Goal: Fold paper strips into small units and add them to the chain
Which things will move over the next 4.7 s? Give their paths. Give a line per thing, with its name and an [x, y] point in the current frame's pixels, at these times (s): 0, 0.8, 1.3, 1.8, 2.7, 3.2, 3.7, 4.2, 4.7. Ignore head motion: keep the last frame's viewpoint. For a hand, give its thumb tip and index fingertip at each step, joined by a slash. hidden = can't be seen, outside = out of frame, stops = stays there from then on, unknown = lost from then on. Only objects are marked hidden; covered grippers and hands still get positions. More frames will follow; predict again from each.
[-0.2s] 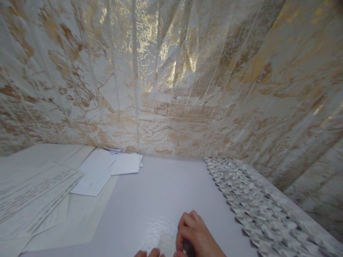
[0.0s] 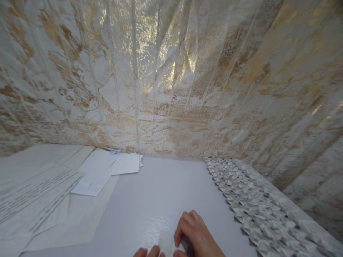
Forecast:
small folded paper piece: [167, 244] [164, 246] [167, 256] [172, 253] [171, 253] [164, 247] [179, 253] outside outside
right hand: outside/[175, 246] outside outside outside outside outside [192, 256]/outside outside outside

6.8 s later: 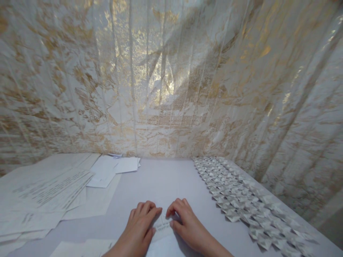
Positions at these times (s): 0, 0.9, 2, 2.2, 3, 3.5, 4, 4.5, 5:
small folded paper piece: [162, 228] [161, 229] [162, 224] [162, 225] [168, 221] [162, 224] [164, 221] [165, 222] [162, 220]
left hand: [148, 231]/[163, 214] [156, 233]/[159, 231] [155, 220]/[158, 224] [155, 222]/[158, 224] [155, 227]/[164, 226] [157, 220]/[160, 224] [165, 226]/[164, 221] [165, 216]/[159, 215] [161, 217]/[160, 214]
right hand: [177, 225]/[167, 220] [171, 229]/[164, 228] [168, 218]/[170, 219] [167, 219]/[169, 217] [181, 220]/[170, 218] [167, 223]/[161, 223] [171, 226]/[164, 223] [170, 223]/[156, 216] [168, 231]/[160, 208]

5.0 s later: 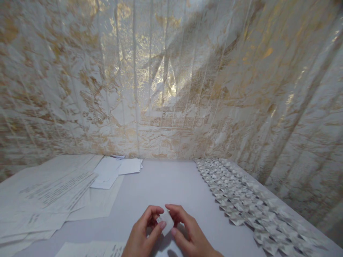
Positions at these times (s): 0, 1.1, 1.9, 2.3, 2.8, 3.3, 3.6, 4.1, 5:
left hand: [165, 219]/[163, 216] [169, 226]/[163, 235] [169, 224]/[166, 228] [169, 226]/[164, 228] [169, 224]/[167, 234] [170, 225]/[163, 237] [173, 226]/[169, 236] [170, 226]/[163, 243] [167, 224]/[161, 239]
right hand: [171, 234]/[163, 211] [170, 225]/[168, 226] [177, 224]/[168, 224] [172, 229]/[168, 230] [169, 228]/[168, 226] [171, 217]/[173, 229] [174, 216]/[175, 226] [168, 225]/[170, 231] [169, 222]/[173, 231]

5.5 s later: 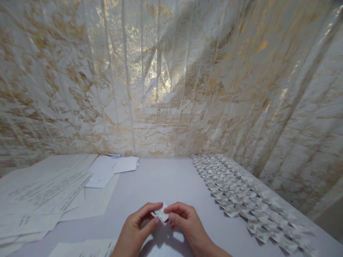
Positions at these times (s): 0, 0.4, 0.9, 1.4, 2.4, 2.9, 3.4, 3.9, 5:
small folded paper piece: [162, 214] [162, 214] [163, 224] [163, 226] [161, 223] [163, 219] [162, 227] [164, 219] [162, 221]
left hand: [159, 217]/[163, 208] [158, 220]/[163, 212] [159, 223]/[161, 226] [157, 221]/[158, 227] [155, 221]/[163, 215] [157, 220]/[161, 219] [156, 229]/[161, 228] [158, 220]/[159, 226] [158, 224]/[164, 220]
right hand: [167, 216]/[163, 213] [164, 220]/[163, 217] [169, 225]/[165, 225] [167, 224]/[166, 224] [169, 219]/[164, 214] [170, 226]/[166, 215] [169, 227]/[164, 226] [167, 220]/[168, 220] [168, 221]/[163, 222]

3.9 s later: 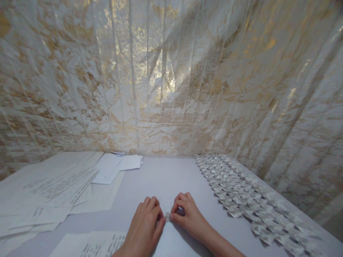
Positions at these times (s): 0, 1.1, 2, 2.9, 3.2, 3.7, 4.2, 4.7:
left hand: [161, 217]/[163, 223] [161, 221]/[167, 218] [164, 213]/[167, 205] [171, 224]/[166, 219] [170, 220]/[165, 217] [166, 218]/[166, 216] [160, 230]/[167, 222] [162, 221]/[164, 222]
right hand: [170, 217]/[171, 217] [171, 219]/[166, 219] [170, 222]/[164, 219] [167, 219]/[164, 216] [168, 216]/[161, 215] [173, 215]/[167, 216] [174, 218]/[167, 216] [171, 223]/[168, 220]

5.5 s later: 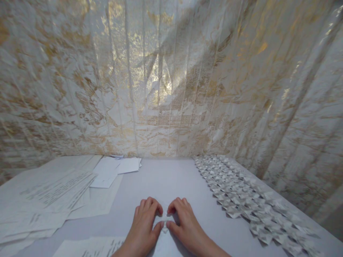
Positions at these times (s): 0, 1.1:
right hand: [171, 223]/[167, 218] [169, 232]/[165, 221]

